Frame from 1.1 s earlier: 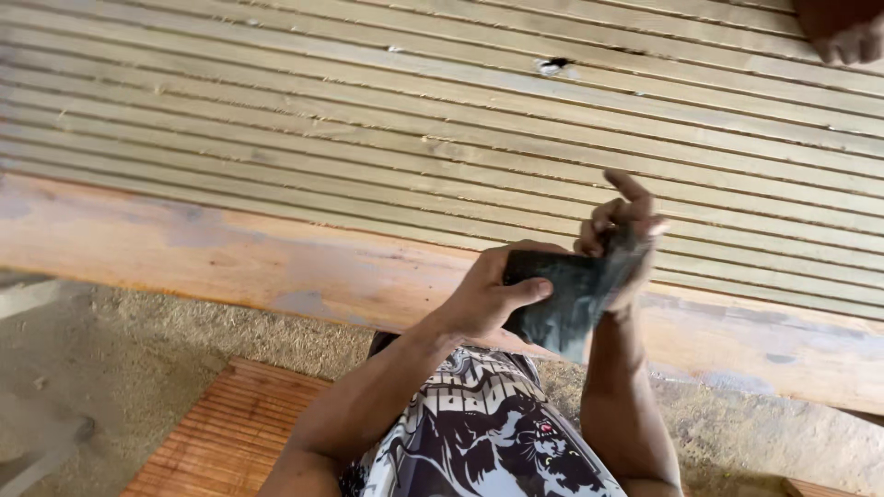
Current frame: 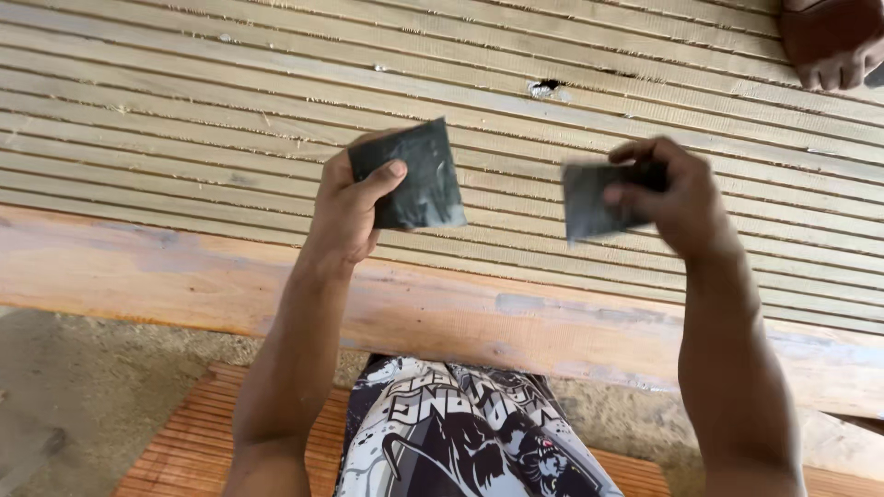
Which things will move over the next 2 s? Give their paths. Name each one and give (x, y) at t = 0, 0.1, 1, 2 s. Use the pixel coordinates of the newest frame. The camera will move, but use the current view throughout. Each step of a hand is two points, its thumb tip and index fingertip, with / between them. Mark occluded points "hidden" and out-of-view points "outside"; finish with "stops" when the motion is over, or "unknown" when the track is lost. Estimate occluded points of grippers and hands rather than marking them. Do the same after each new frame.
dark square putty scraper: (409, 177) (403, 196) (374, 202) (343, 270)
dark square putty scraper: (609, 197) (610, 150) (590, 105) (584, 367)
left hand: (404, 165)/(410, 142) (393, 180)/(401, 161) (362, 193)/(366, 174) (321, 275)/(344, 249)
right hand: (600, 200)/(612, 162) (607, 152)/(611, 129) (579, 117)/(566, 107) (581, 383)/(599, 354)

